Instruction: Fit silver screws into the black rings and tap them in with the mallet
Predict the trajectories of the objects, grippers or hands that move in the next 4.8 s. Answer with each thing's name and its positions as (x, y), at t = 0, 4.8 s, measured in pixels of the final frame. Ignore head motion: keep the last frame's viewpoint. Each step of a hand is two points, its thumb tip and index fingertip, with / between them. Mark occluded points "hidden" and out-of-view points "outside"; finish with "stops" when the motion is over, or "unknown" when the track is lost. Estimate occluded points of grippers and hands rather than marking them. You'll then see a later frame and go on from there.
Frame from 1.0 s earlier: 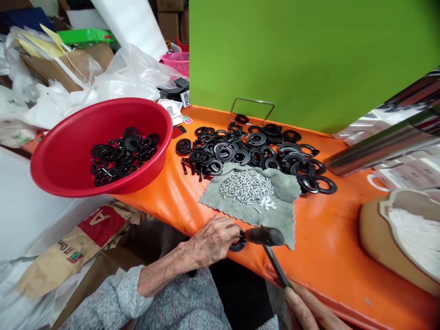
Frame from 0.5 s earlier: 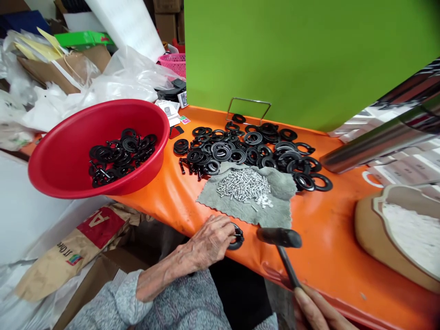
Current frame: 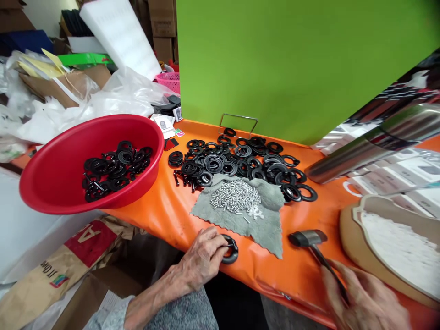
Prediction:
black ring with crossbar: (228, 249) (220, 240)
left hand: (225, 247)/(230, 254) (223, 243)/(226, 242)

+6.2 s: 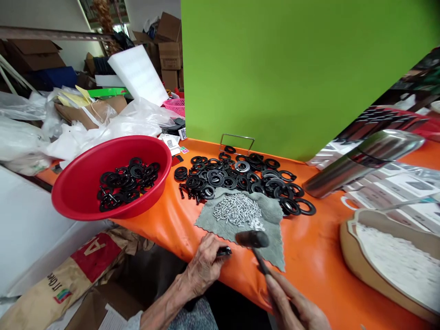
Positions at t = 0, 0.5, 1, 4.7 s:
black ring with crossbar: (223, 252) (147, 175) hidden hidden
left hand: (226, 253)/(229, 254) (154, 175)/(153, 165) (198, 202)/(204, 202) (222, 229)/(218, 237)

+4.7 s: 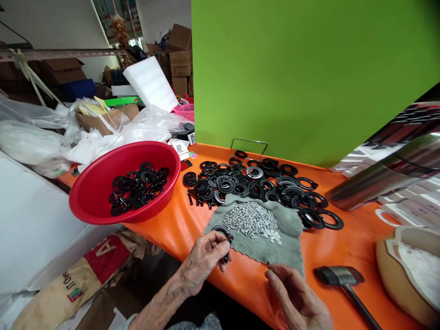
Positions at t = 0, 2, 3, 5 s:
black plastic ring: (221, 237) (244, 274) (243, 275) (246, 276)
short black pin: (225, 259) hidden (247, 269) (243, 270)
left hand: (233, 241)/(229, 249) (249, 290)/(248, 263) (240, 270)/(246, 273) (240, 271)/(245, 279)

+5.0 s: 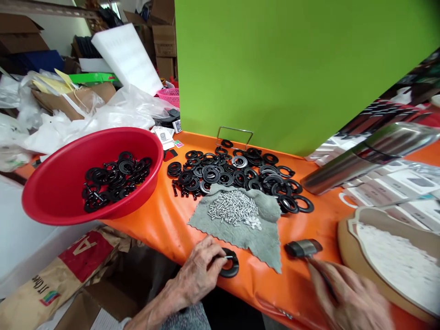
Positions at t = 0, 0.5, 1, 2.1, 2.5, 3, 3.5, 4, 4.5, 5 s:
black plastic ring: (228, 263) (218, 256) (220, 256) (218, 261) (218, 268) (219, 262) (225, 257) (224, 259) (222, 261) (218, 256)
short black pin: (225, 258) (216, 252) (218, 249) (216, 256) hidden hidden hidden hidden (219, 255) (219, 250)
small silver screw: hidden hidden (230, 248) hidden hidden hidden hidden hidden (242, 252) hidden
left hand: (223, 258)/(227, 266) (219, 251)/(215, 260) (219, 251)/(217, 258) (213, 259)/(222, 259) (212, 277)/(226, 267) (222, 267)/(228, 265) (221, 259)/(229, 257) (222, 258)/(234, 250) (217, 256)/(222, 259) (223, 251)/(220, 256)
right hand: (292, 263)/(288, 255) (238, 228)/(230, 229) (236, 250)/(234, 246) (228, 266)/(222, 246) (220, 269)/(217, 260) (247, 260)/(241, 256) (270, 280)/(266, 271) (232, 254)/(228, 259) (246, 254)/(244, 259) (229, 261)/(225, 243)

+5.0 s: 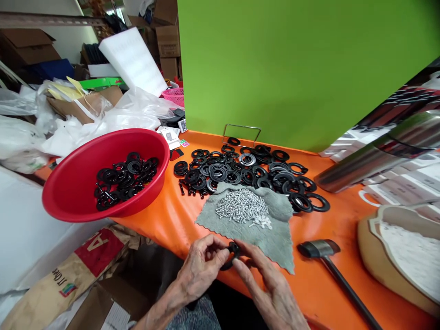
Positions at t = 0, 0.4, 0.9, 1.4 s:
black plastic ring: (228, 256) (224, 257) (220, 253) (220, 254)
short black pin: (229, 249) (223, 251) stops
left hand: (233, 251)/(230, 256) (224, 251)/(223, 255) (224, 248)/(220, 252) (221, 248)/(218, 253)
right hand: (239, 261)/(235, 243) (259, 232)/(252, 228) (254, 226)/(252, 228) (251, 237)/(253, 244)

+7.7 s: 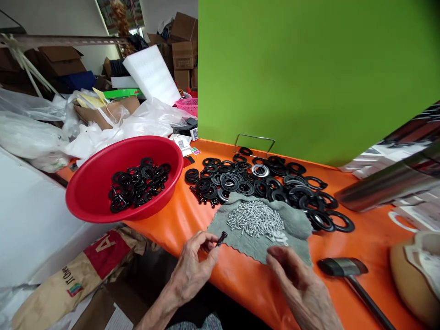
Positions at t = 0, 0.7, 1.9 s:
short black pin: (221, 239) (241, 262) hidden
left hand: (218, 247)/(221, 243) (242, 274)/(241, 265) (208, 192)/(210, 186)
right hand: (267, 256)/(267, 256) (259, 261)/(255, 264) unknown

